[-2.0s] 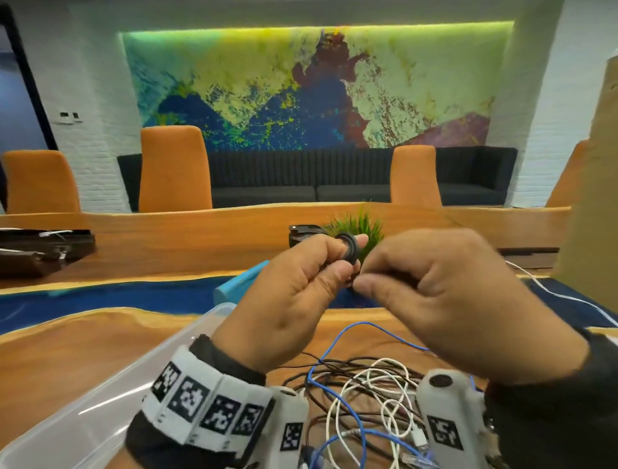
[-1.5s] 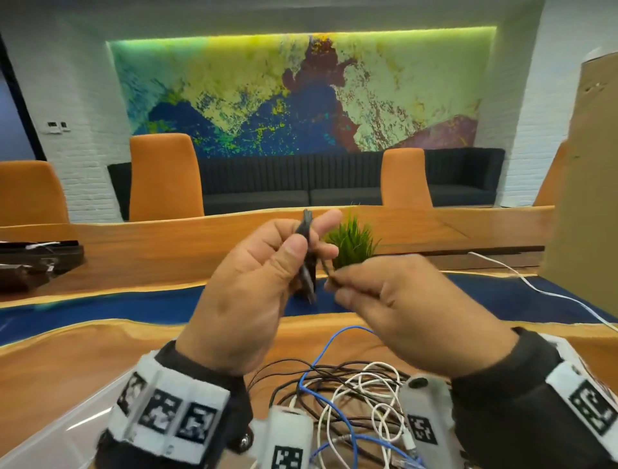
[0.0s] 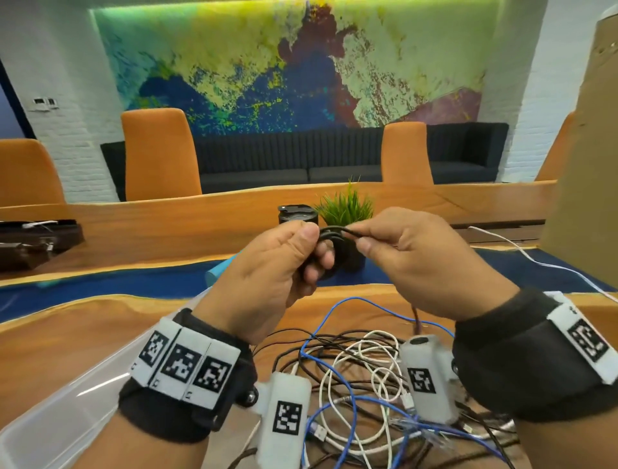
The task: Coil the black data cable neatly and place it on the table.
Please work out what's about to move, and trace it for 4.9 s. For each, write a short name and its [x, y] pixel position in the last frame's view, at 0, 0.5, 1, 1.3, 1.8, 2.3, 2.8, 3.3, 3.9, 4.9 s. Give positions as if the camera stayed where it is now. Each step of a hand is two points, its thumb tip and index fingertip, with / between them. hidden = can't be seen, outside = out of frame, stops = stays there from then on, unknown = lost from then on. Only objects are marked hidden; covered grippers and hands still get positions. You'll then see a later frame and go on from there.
thick black USB cable: [330, 237] [345, 246] [354, 235] [346, 236] [274, 202] [328, 225] [334, 227] [284, 220] [312, 215] [326, 212]
left hand: [316, 227]/[328, 255] [324, 221]/[327, 231] [342, 226]/[336, 218] [326, 230]/[329, 220] [246, 197]/[253, 189] [299, 218]/[314, 206] [310, 216]/[317, 203] [261, 212]/[269, 198] [286, 216]/[297, 205] [291, 202]/[303, 186]
right hand: [356, 239]/[341, 229] [349, 226]/[333, 231] [363, 207]/[348, 207] [350, 215]/[340, 212] [362, 251]/[356, 260] [386, 204]/[369, 200] [355, 216]/[328, 237] [436, 182]/[422, 182] [364, 242]/[354, 244] [320, 254]/[308, 229]

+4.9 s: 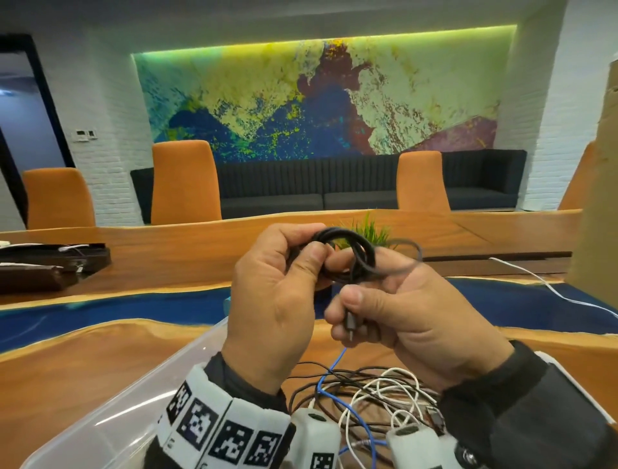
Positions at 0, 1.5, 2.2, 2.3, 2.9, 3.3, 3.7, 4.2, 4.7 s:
thick black USB cable: [348, 253] [344, 273] [348, 313] [344, 311] [356, 298] [351, 288] [350, 295] [346, 305] [469, 282]
left hand: [314, 243]/[326, 228] [328, 258]/[341, 251] [348, 289]/[359, 281] [342, 285]/[356, 272] [347, 275]/[350, 266] [341, 272]/[343, 263] [343, 277]/[344, 271] [328, 276]/[348, 270] [392, 305]/[384, 261]
right hand: [342, 295]/[330, 269] [347, 282]/[341, 278] [380, 269]/[358, 276] [372, 277]/[358, 279] [372, 276]/[364, 285] [343, 301]/[344, 305] [358, 288]/[355, 287] [370, 292]/[356, 284] [485, 263]/[470, 264]

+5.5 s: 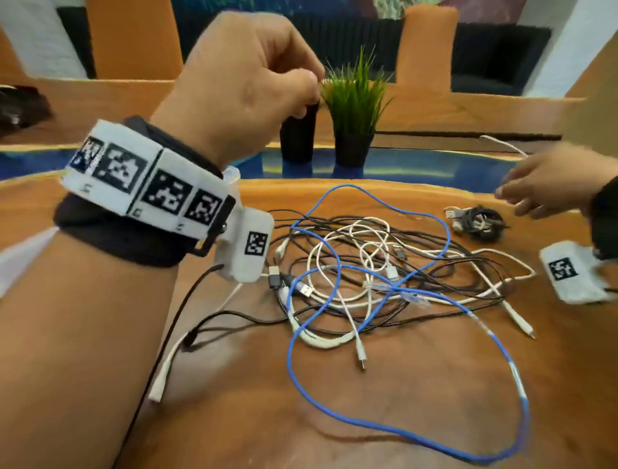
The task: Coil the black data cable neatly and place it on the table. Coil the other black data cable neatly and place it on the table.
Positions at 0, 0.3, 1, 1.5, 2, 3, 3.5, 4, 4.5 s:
thin black USB cable: hidden hidden [311, 198] [378, 186] [380, 196] hidden hidden hidden outside
blue network cable: [357, 285] [357, 285] [349, 264] [330, 266] [345, 273] [349, 277] [355, 282] stops
left hand: [313, 78]/[320, 81] [300, 89]/[309, 95] [280, 78]/[295, 85] [314, 113]/[321, 135] [290, 173]/[297, 167] unknown
right hand: [499, 194]/[501, 197] [362, 225]/[352, 220] [325, 198]/[337, 206] [338, 90]/[338, 94] [415, 196]/[425, 200] unknown

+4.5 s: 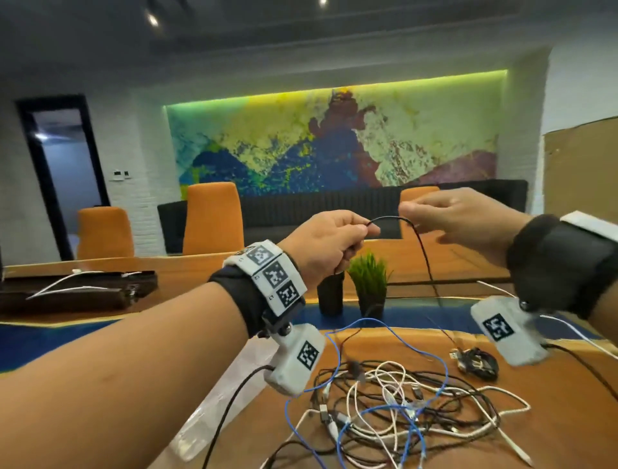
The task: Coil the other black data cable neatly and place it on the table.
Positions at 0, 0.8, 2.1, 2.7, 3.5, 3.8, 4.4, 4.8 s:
thin black USB cable: [396, 219] [385, 221] [340, 285] [352, 289] [342, 276] [357, 290] stops
left hand: [361, 230]/[376, 236] [328, 245]/[341, 246] [343, 283]/[348, 283] [354, 295]/[360, 299] [340, 281]/[351, 291] [350, 291]/[364, 306] [347, 292]/[359, 306] [348, 283]/[357, 299]
right hand: [397, 212]/[398, 225] [419, 227]/[410, 233] [348, 309]/[346, 315] [376, 268]/[368, 273] [348, 309]/[351, 318] [372, 274]/[368, 277] [368, 279]/[362, 283] [360, 286]/[352, 288]

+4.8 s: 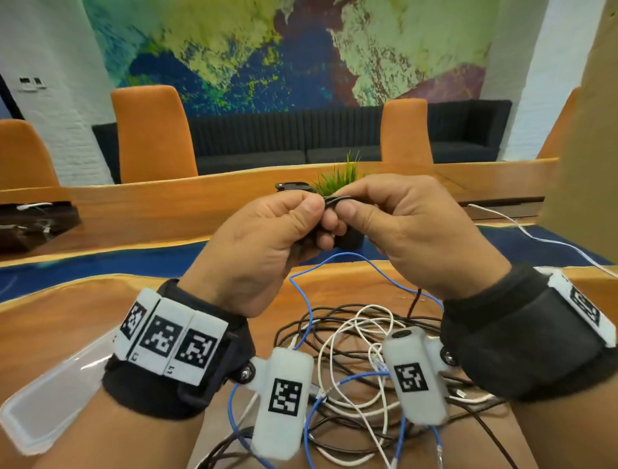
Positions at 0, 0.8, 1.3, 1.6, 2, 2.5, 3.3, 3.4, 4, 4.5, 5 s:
thin black USB cable: [331, 205] [304, 225] [345, 235] [330, 221] [338, 207] [301, 203] [322, 201] [322, 202] [265, 183] [340, 232] [321, 232]
left hand: [321, 199]/[336, 226] [292, 207]/[299, 207] [325, 219]/[332, 217] [313, 203]/[319, 202] [318, 197]/[323, 195] [274, 190]/[283, 190] [299, 186]/[308, 181] [300, 183]/[309, 177] [239, 173]/[245, 167] [322, 210]/[332, 213] [311, 210]/[309, 197]
right hand: [341, 205]/[327, 208] [347, 208]/[334, 196] [369, 196]/[360, 200] [347, 204]/[342, 202] [322, 228]/[325, 197] [387, 211]/[375, 212] [341, 203]/[317, 207] [349, 216]/[322, 219] [332, 233]/[318, 235] [329, 228]/[336, 241] [349, 205]/[346, 205]

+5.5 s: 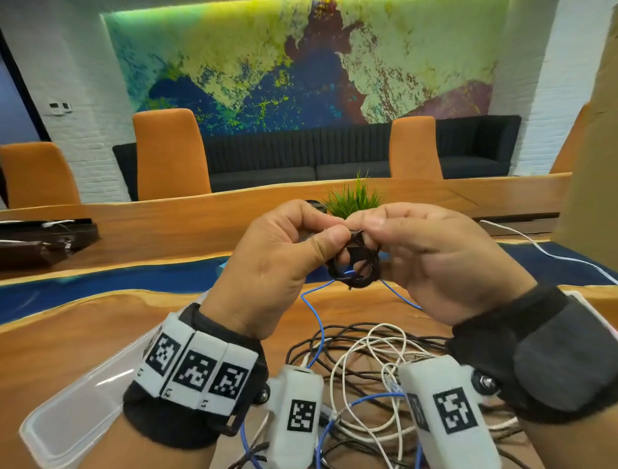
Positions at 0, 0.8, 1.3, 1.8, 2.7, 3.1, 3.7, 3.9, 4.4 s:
thin black USB cable: [354, 261] [359, 272] [339, 244] [364, 271] [342, 241] [365, 257] [411, 233] [500, 231] [530, 333]
left hand: [346, 234]/[341, 227] [353, 245]/[370, 247] [328, 228]/[335, 224] [362, 251]/[351, 250] [334, 223]/[336, 221] [358, 239]/[356, 232] [360, 241]/[366, 235] [346, 256]/[344, 246] [333, 338]/[329, 334]
right hand: [361, 229]/[348, 245] [356, 265]/[371, 274] [334, 253]/[334, 248] [358, 219]/[365, 241] [343, 244]/[339, 206] [363, 226]/[362, 228] [420, 220]/[426, 217] [511, 219]/[519, 216] [545, 324]/[541, 323]

